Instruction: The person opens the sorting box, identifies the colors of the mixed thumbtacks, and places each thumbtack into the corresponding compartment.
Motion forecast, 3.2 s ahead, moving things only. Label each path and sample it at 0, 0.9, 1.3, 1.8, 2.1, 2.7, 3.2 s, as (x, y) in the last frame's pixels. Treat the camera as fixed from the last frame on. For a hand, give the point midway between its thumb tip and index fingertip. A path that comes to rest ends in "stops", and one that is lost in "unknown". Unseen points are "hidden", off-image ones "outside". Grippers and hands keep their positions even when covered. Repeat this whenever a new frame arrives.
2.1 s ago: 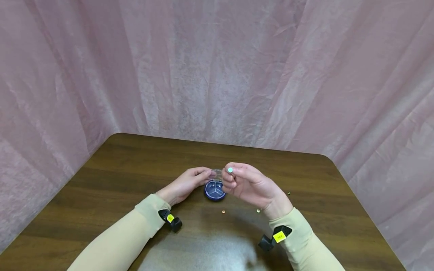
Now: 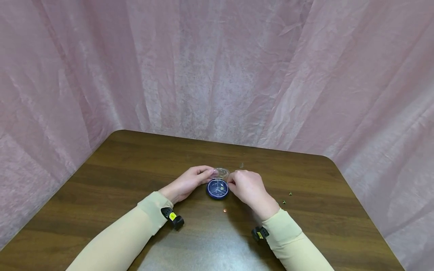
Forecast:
right hand: (228, 186) (237, 192) (238, 191) (240, 192) (238, 191) (237, 193) (232, 190)

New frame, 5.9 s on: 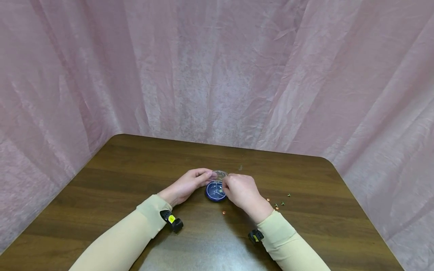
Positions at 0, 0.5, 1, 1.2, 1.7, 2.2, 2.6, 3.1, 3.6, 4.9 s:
red thumbtack: hidden hidden (233, 186) (233, 186) (233, 186) (233, 187) (233, 187) (233, 183) (234, 178) (227, 177)

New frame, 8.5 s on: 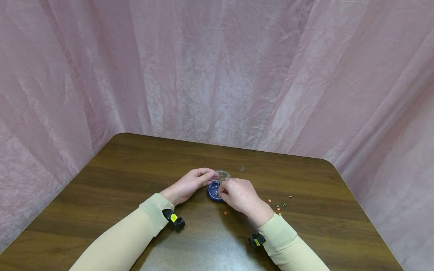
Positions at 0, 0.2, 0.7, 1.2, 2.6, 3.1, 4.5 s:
red thumbtack: (226, 213) (226, 213) (226, 213) (226, 213) (226, 213) hidden (215, 191)
right hand: (218, 194) (218, 194) (226, 195) (225, 208) (228, 212) (229, 211) (213, 192)

